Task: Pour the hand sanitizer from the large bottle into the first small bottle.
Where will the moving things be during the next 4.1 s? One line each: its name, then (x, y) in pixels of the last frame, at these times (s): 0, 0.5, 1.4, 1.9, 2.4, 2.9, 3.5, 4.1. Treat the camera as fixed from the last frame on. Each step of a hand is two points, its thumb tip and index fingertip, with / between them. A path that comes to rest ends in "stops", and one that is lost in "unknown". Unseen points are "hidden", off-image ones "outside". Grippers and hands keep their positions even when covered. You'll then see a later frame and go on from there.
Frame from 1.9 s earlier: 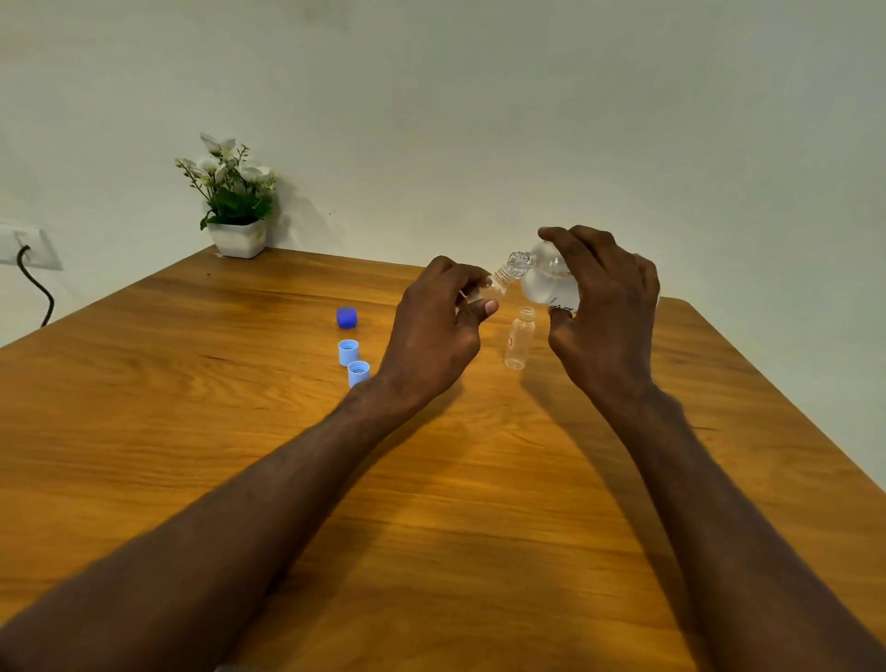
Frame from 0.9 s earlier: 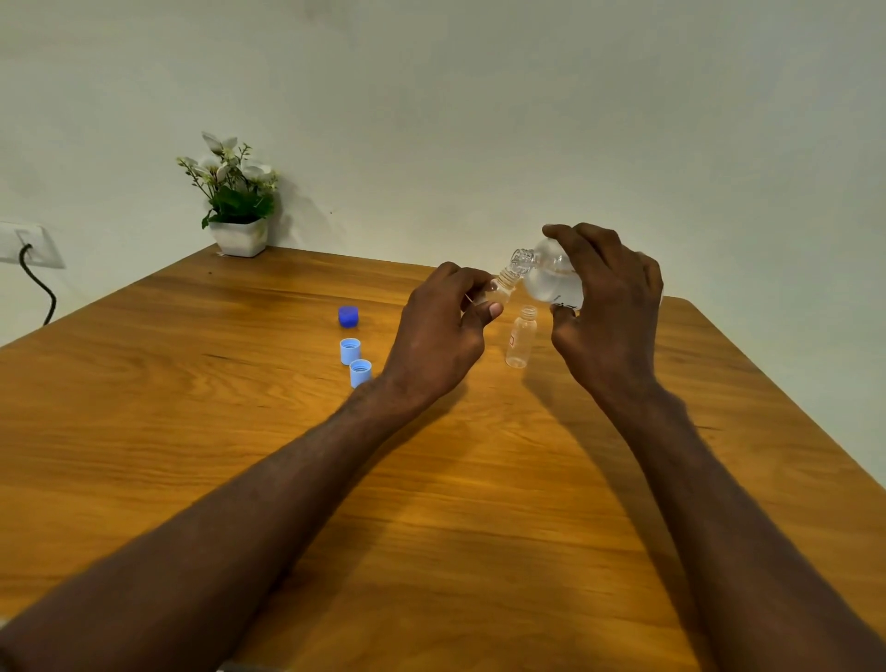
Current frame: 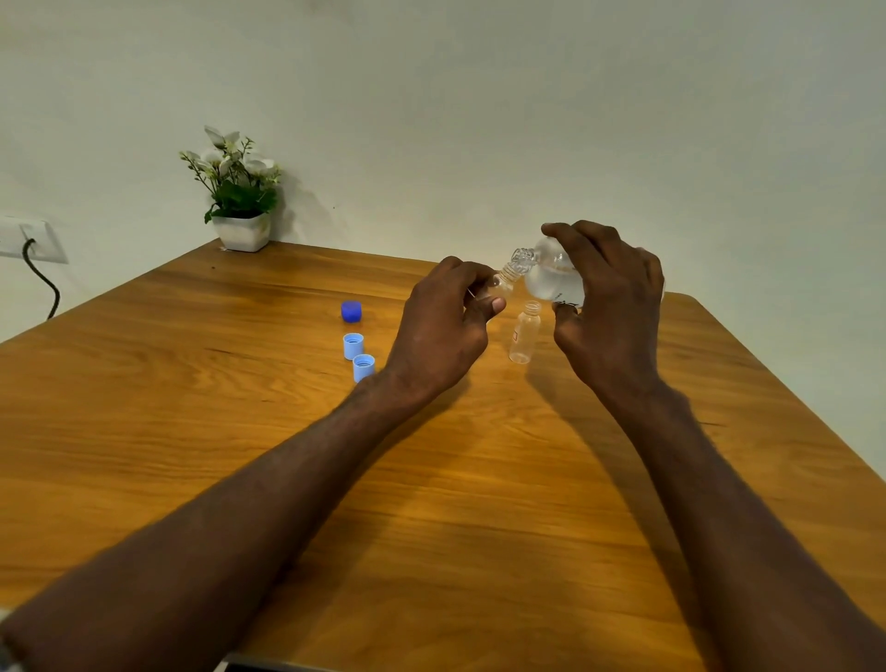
large clear bottle with blue label: (574, 277) (576, 277) (575, 277) (576, 277) (575, 277) (574, 277) (568, 280) (588, 293)
right hand: (563, 309)/(560, 228) (564, 312)/(559, 230) (564, 312)/(558, 230) (565, 312)/(558, 231) (565, 313)/(558, 230) (563, 310)/(558, 230) (538, 309)/(556, 227) (545, 290)/(605, 233)

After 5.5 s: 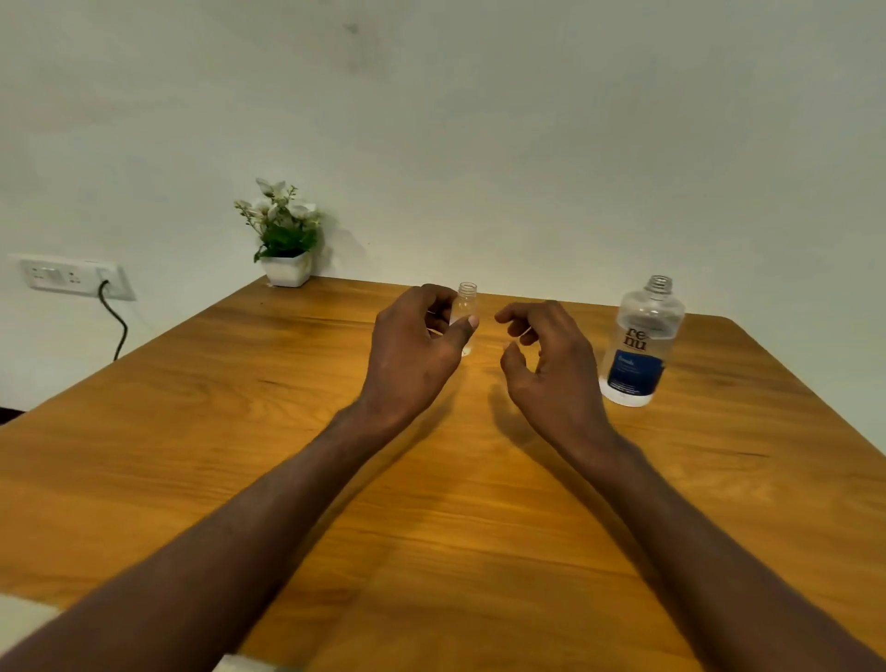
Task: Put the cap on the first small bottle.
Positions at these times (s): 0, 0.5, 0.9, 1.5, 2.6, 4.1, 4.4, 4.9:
small clear bottle: (462, 314) (349, 342) (334, 347) (355, 353) (365, 359) (368, 364) stops
light blue cap: (390, 376) (390, 376) (387, 372) (414, 302) (369, 323) (368, 329) stops
left hand: (472, 312)/(456, 294) (358, 341)/(348, 325) (343, 341)/(333, 330) (362, 346)/(353, 334) (370, 352)/(362, 337) (374, 355)/(366, 337) stops
right hand: (505, 343)/(502, 315) (416, 353)/(427, 346) (373, 371)/(384, 349) (410, 309)/(414, 288) (381, 323)/(376, 302) (381, 312)/(384, 313) (371, 329)/(382, 315) (378, 325)/(380, 305)

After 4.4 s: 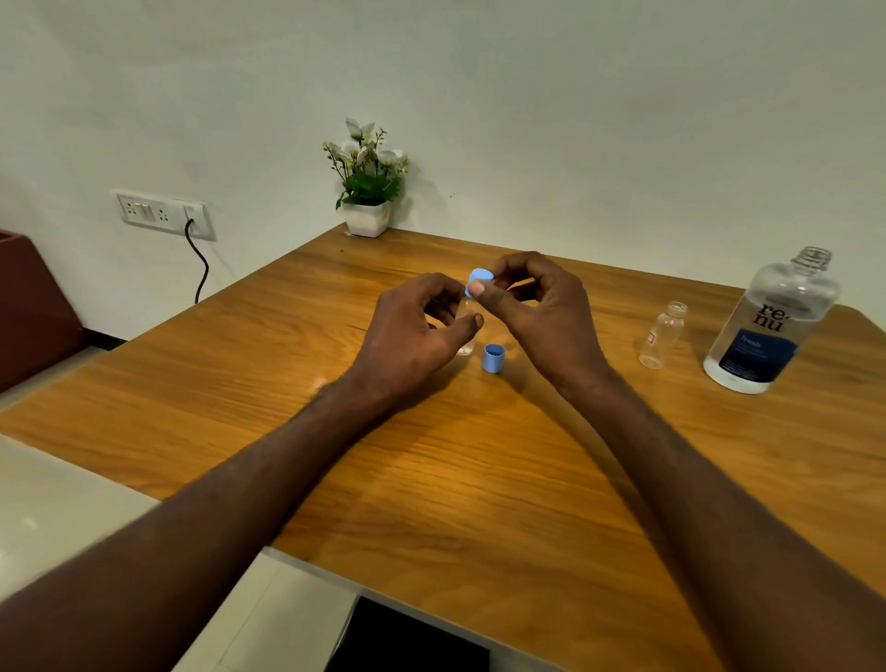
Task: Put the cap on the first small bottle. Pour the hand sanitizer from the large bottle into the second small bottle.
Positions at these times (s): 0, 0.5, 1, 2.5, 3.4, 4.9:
left hand: (477, 312)/(469, 293) (478, 312)/(470, 290) (479, 315)/(471, 297) (480, 322)/(484, 312) (476, 327)/(468, 312) (706, 290)/(671, 261)
right hand: (478, 282)/(488, 269) (486, 278)/(489, 257) (484, 269)/(501, 262) (494, 273)/(477, 262) (475, 294)/(473, 268) (791, 259)/outside

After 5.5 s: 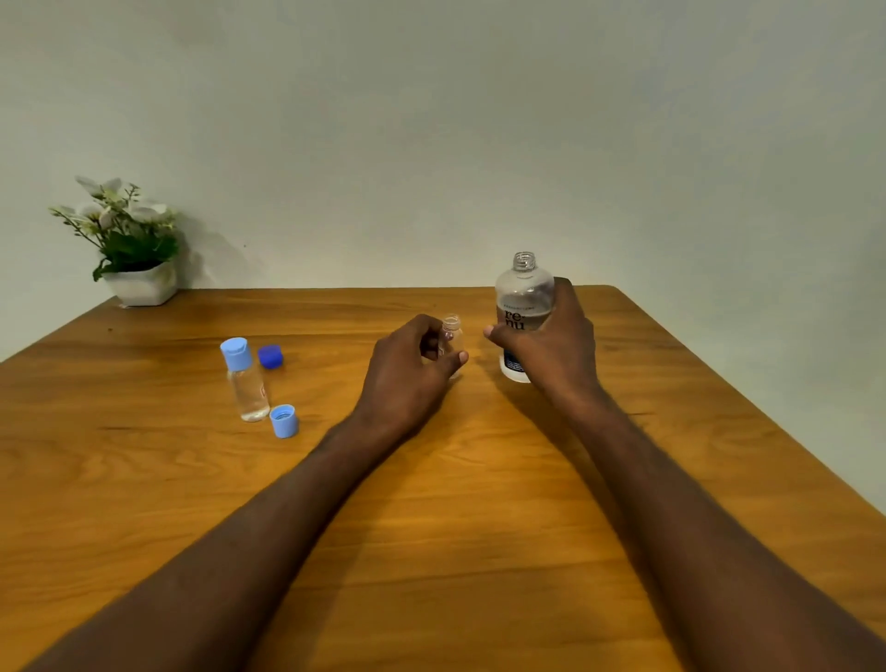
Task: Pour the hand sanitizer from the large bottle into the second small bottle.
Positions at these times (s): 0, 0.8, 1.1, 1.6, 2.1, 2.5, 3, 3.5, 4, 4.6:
left hand: (465, 349)/(451, 334) (445, 333)/(449, 305) (444, 332)/(448, 310) (443, 336)/(449, 319) stops
right hand: (484, 323)/(533, 283) (505, 343)/(520, 271) (509, 345)/(513, 273) (522, 345)/(507, 273) stops

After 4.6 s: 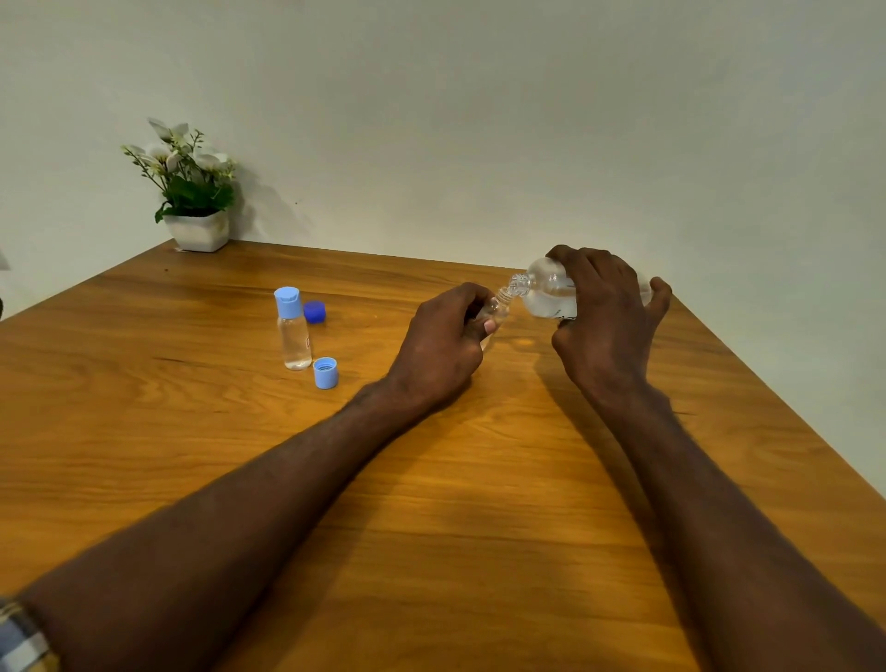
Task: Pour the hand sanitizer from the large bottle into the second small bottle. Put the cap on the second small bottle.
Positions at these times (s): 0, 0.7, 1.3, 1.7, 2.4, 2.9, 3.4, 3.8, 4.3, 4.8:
small clear bottle: (490, 313) (491, 315) (490, 315) (491, 316) (491, 315) (496, 311) (484, 318) (477, 302) (456, 279) (340, 316)
left hand: (491, 313)/(494, 300) (491, 315)/(494, 300) (489, 316)/(493, 297) (490, 315)/(493, 298) (490, 314)/(491, 297) (503, 311)/(494, 290) (497, 310)/(485, 288) (490, 297)/(479, 275) (465, 275)/(454, 260) (355, 314)/(346, 294)
right hand: (570, 331)/(556, 256) (570, 330)/(558, 257) (569, 329)/(558, 256) (572, 326)/(558, 255) (563, 327)/(557, 256) (521, 316)/(574, 259) (523, 306)/(571, 264) (588, 236)/(627, 208) (546, 252)/(546, 251) (409, 318)/(410, 317)

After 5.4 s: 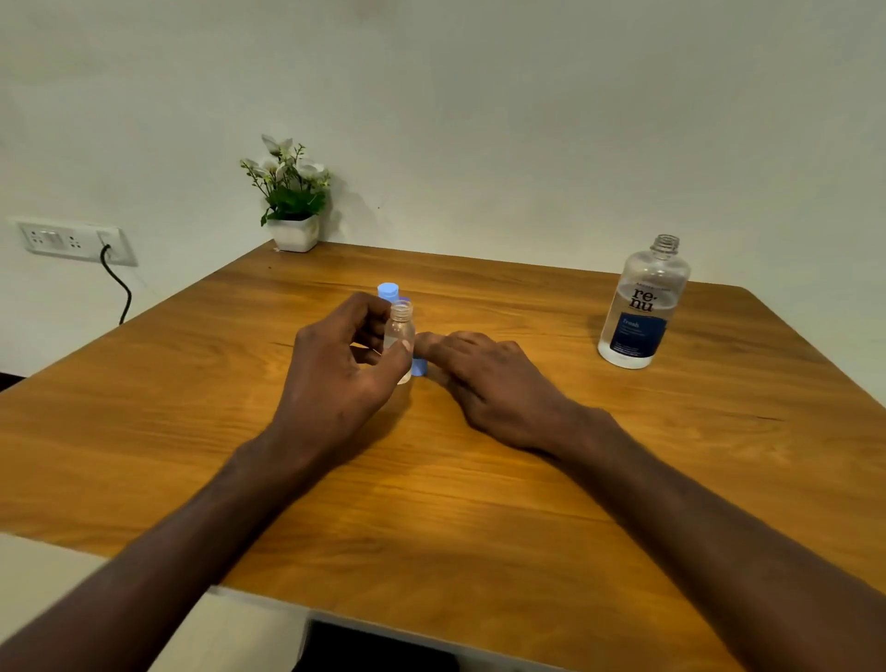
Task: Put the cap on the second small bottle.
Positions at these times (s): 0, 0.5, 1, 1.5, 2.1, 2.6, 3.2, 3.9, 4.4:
small clear bottle: (399, 341) (430, 335) (514, 313) (546, 320) (535, 316) stops
light blue cap: (418, 366) (502, 336) (569, 274) (563, 265) (545, 284) stops
left hand: (407, 340)/(403, 317) (443, 335)/(436, 311) (524, 310)/(515, 290) (559, 312)/(550, 300) (545, 309)/(537, 295) (545, 314)/(537, 298) (544, 307)/(542, 286) (538, 307)/(539, 295) (538, 309)/(541, 295)
right hand: (437, 372)/(409, 337) (490, 344)/(481, 322) (564, 278)/(568, 257) (567, 270)/(572, 250) (550, 282)/(553, 266) (553, 288)/(547, 261) (571, 267)/(565, 246) (560, 268)/(564, 259) (554, 282)/(556, 267)

